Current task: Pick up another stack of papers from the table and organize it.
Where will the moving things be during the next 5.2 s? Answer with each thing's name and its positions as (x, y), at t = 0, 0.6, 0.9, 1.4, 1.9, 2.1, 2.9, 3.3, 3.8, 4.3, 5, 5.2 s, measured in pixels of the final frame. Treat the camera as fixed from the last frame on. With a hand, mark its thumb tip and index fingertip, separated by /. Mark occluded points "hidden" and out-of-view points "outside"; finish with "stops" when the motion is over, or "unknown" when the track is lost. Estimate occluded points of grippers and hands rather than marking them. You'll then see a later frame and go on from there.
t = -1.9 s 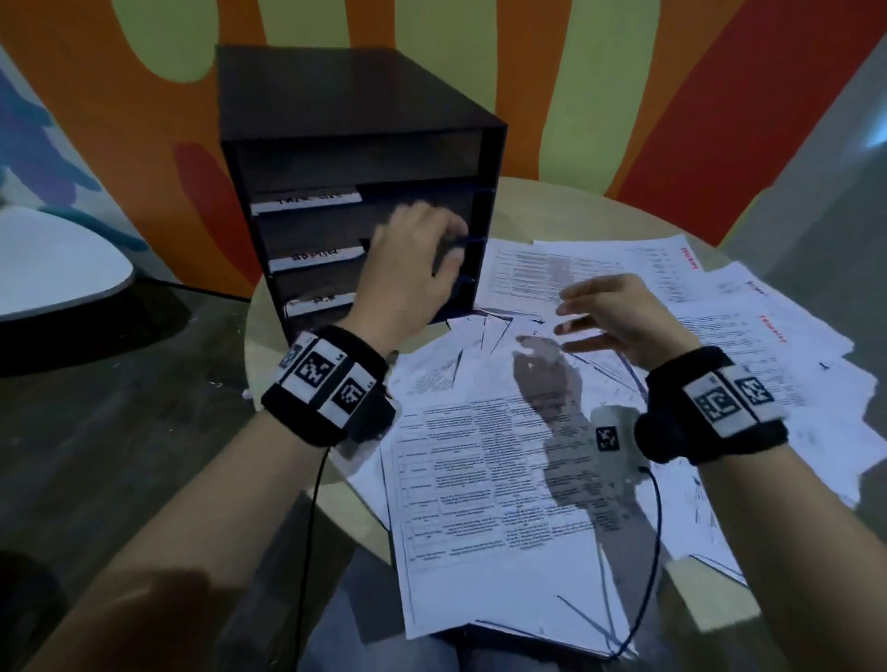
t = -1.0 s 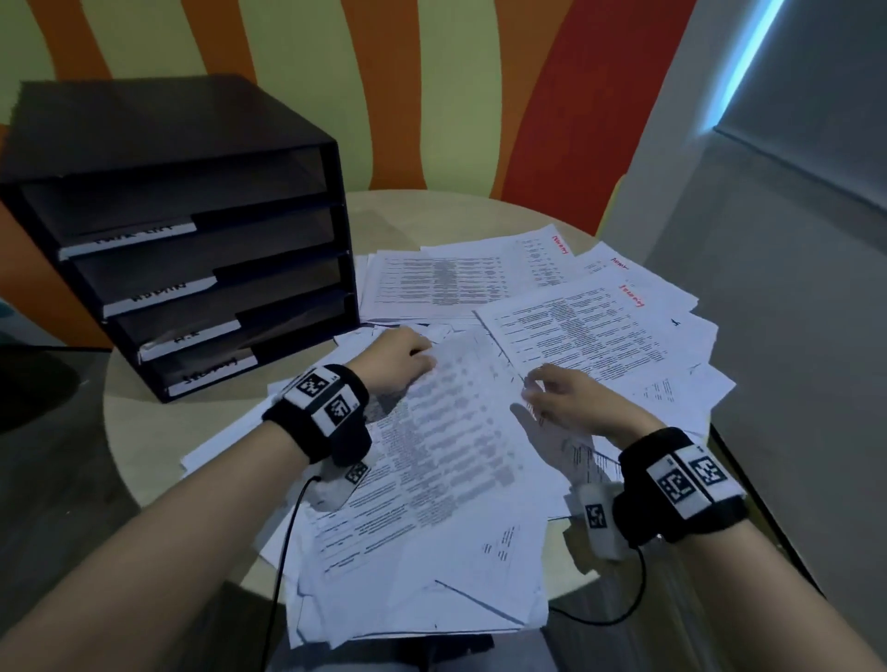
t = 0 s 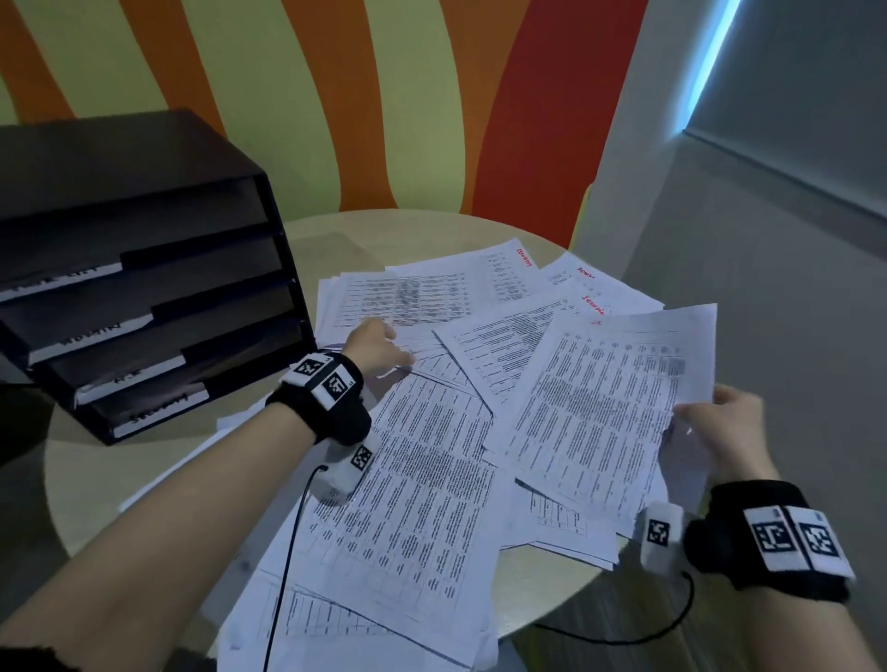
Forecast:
stack of printed papers marked HR: (603, 409) (567, 411) (537, 425) (512, 416) (407, 399) (428, 415) (430, 358) (425, 195) (483, 301) (532, 401) (462, 421) (411, 376)
left hand: (416, 358)/(398, 345) (391, 409)/(347, 352) (340, 422)/(317, 410) (311, 360)/(311, 363) (299, 313)/(268, 323) (310, 324)/(329, 333) (335, 289)/(361, 300) (331, 186)/(324, 161) (369, 334)/(347, 332) (335, 371)/(328, 369) (283, 333)/(297, 336) (253, 289)/(271, 284)
right hand: (686, 417)/(676, 401) (644, 412)/(636, 392) (609, 414)/(603, 401) (575, 393)/(572, 393) (481, 380)/(480, 375) (498, 393)/(495, 378) (508, 344)/(496, 346) (533, 218)/(572, 169) (546, 302)/(541, 281) (597, 392)/(593, 382) (526, 397)/(516, 384) (485, 365)/(479, 355)

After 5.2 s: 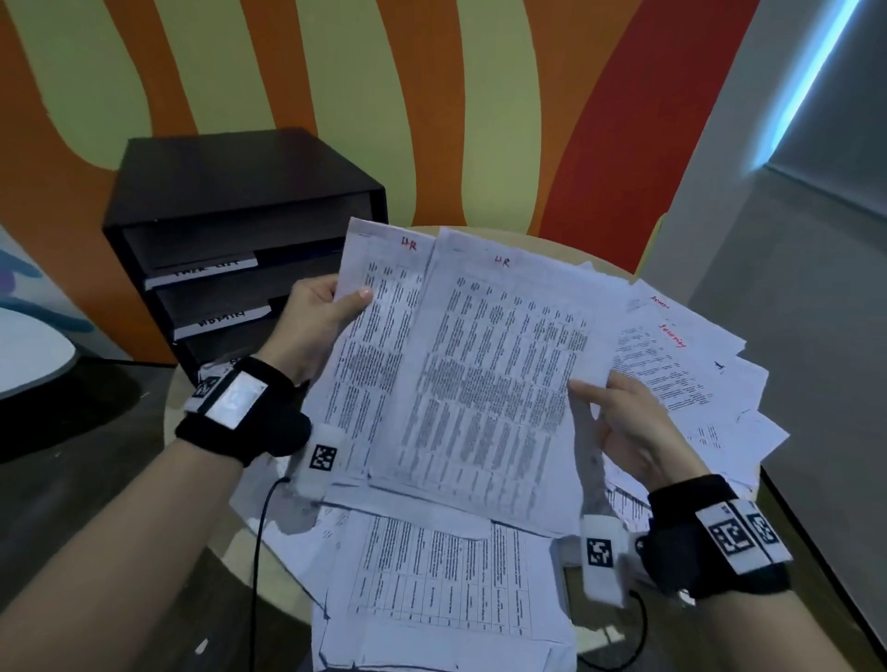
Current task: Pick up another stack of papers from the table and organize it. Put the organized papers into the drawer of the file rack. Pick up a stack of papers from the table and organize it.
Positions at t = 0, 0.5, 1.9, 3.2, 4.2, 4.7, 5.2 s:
stack of printed papers marked HR: (492, 385) (473, 255) (452, 355) (323, 360) hidden hidden hidden
left hand: (368, 290)/(383, 287) (403, 205)/(406, 196) (344, 338)/(350, 322) (163, 258)/(162, 211) (172, 265)/(165, 213) (368, 291)/(371, 267) (384, 410)/(382, 399)
right hand: (569, 382)/(562, 372) (568, 248)/(567, 234) (537, 359)/(538, 336) (347, 388)/(351, 383) (297, 331)/(291, 338) (500, 312)/(500, 319) (571, 433)/(585, 412)

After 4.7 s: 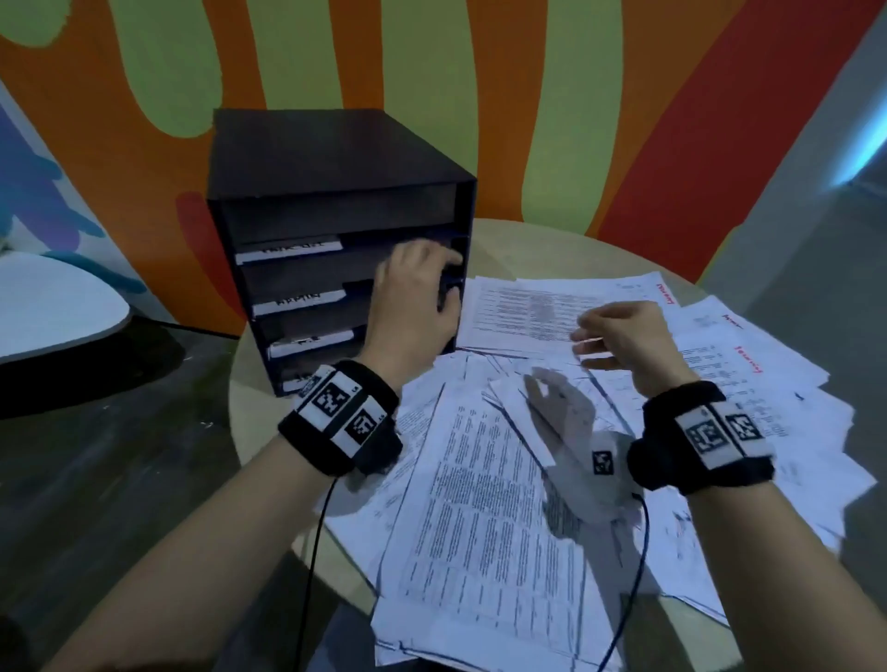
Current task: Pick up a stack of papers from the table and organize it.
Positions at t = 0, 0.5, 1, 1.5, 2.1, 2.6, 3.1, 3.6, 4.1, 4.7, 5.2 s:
stack of printed papers marked ADMIN: (488, 506) (488, 506) (443, 454) (520, 357) (636, 477) (629, 486) (626, 487) (619, 484) (625, 481) (593, 457) (727, 289)
left hand: (452, 286)/(456, 261) (443, 406)/(446, 396) (412, 308)/(417, 318) (404, 199)/(406, 207) (449, 366)/(445, 357) (482, 382)/(474, 388) (455, 387)/(445, 386) (439, 383)/(437, 387) (415, 171)/(423, 163) (513, 355)/(504, 347) (591, 206)/(597, 188)
right hand: (581, 319)/(578, 326) (639, 452)/(652, 431) (635, 450)/(647, 416) (620, 390)/(641, 379) (715, 463)/(710, 455) (714, 476)/(718, 464) (714, 472)/(713, 462) (691, 473)/(704, 466) (702, 474)/(705, 467) (679, 382)/(655, 407) (765, 296)/(782, 262)

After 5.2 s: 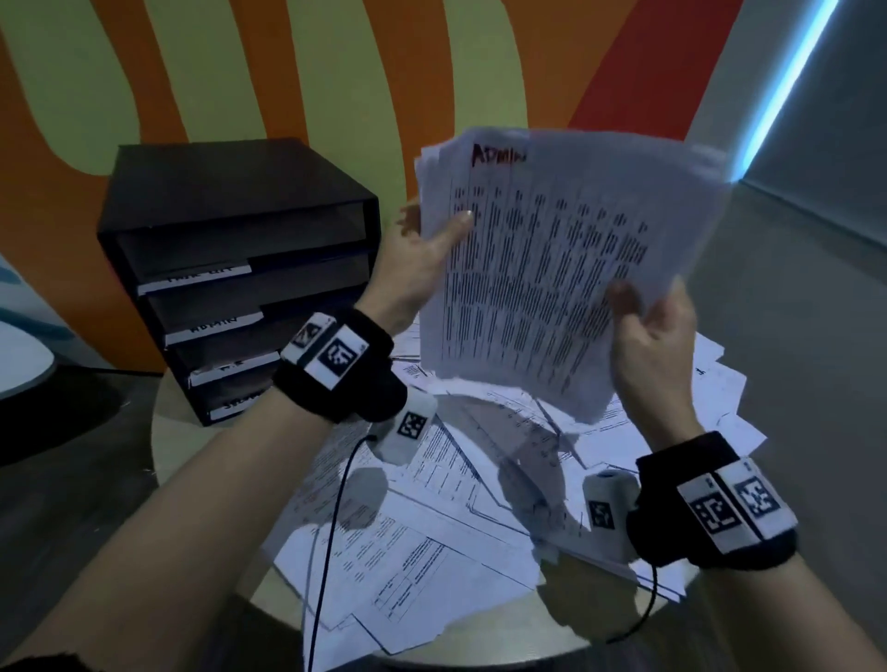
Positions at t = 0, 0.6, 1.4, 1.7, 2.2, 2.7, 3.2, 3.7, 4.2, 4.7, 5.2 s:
stack of printed papers marked ADMIN: (547, 274) (579, 382) (551, 436) (553, 438) (551, 439) (567, 429) (610, 420) (612, 421) (703, 304) (519, 396) (583, 421)
left hand: (467, 214)/(473, 199) (407, 411)/(393, 398) (438, 424)/(424, 412) (390, 410)/(363, 394) (350, 404)/(322, 408) (313, 279)/(301, 286) (403, 405)/(376, 365) (425, 422)/(402, 382) (419, 346)/(418, 341) (439, 314)/(440, 330) (411, 416)/(363, 352)
right hand: (617, 281)/(624, 251) (646, 393)/(640, 380) (619, 442)/(624, 431) (619, 441)/(624, 430) (626, 444)/(624, 434) (630, 437)/(630, 427) (678, 428)/(671, 420) (686, 425)/(679, 425) (740, 359)/(763, 359) (580, 384)/(583, 386) (657, 412)/(649, 387)

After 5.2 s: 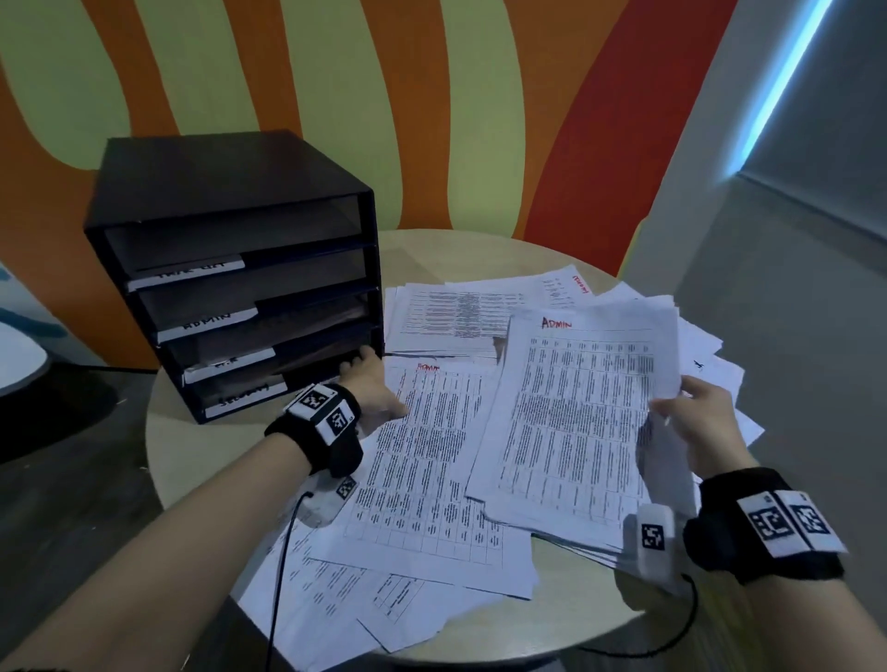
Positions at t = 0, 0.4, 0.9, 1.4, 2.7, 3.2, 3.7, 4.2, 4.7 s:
stack of printed papers marked ADMIN: (582, 416) (584, 425) (504, 372) (543, 304) (529, 448) (530, 443) (490, 407) (515, 264) (489, 313)
left hand: (408, 412)/(360, 348) (378, 281)/(389, 286) (404, 257)/(407, 267) (437, 219)/(441, 196) (352, 384)/(352, 380) (320, 158)/(314, 187) (410, 302)/(409, 307) (397, 173)/(410, 181) (405, 262)/(419, 234)
right hand: (656, 406)/(648, 381) (660, 419)/(650, 390) (619, 356)/(602, 338) (616, 305)/(610, 286) (593, 433)/(592, 423) (589, 425)/(591, 419) (571, 356)/(547, 376) (590, 255)/(599, 222) (559, 271)/(630, 201)

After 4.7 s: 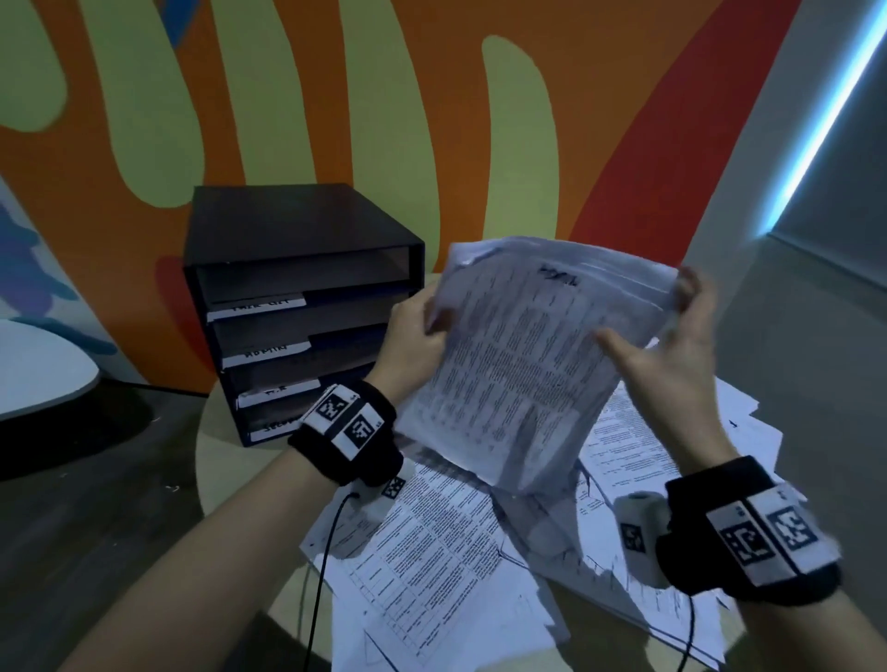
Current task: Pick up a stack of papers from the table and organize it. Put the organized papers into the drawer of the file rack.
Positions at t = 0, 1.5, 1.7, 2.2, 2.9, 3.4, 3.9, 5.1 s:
stack of printed papers marked ADMIN: (529, 360) (492, 385) (488, 382) (415, 386) (339, 330) hidden hidden hidden
left hand: (453, 308)/(467, 284) (408, 363)/(411, 352) (400, 345)/(395, 333) (244, 256)/(249, 247) (209, 274)/(233, 255) (207, 276)/(232, 258) (207, 270)/(234, 258) (576, 385)/(565, 377)
right hand: (599, 325)/(667, 266) (565, 409)/(563, 396) (571, 401)/(563, 399) (501, 428)/(499, 424) (353, 353)/(349, 337) (331, 327)/(336, 321) (339, 330)/(335, 339) (629, 475)/(662, 471)

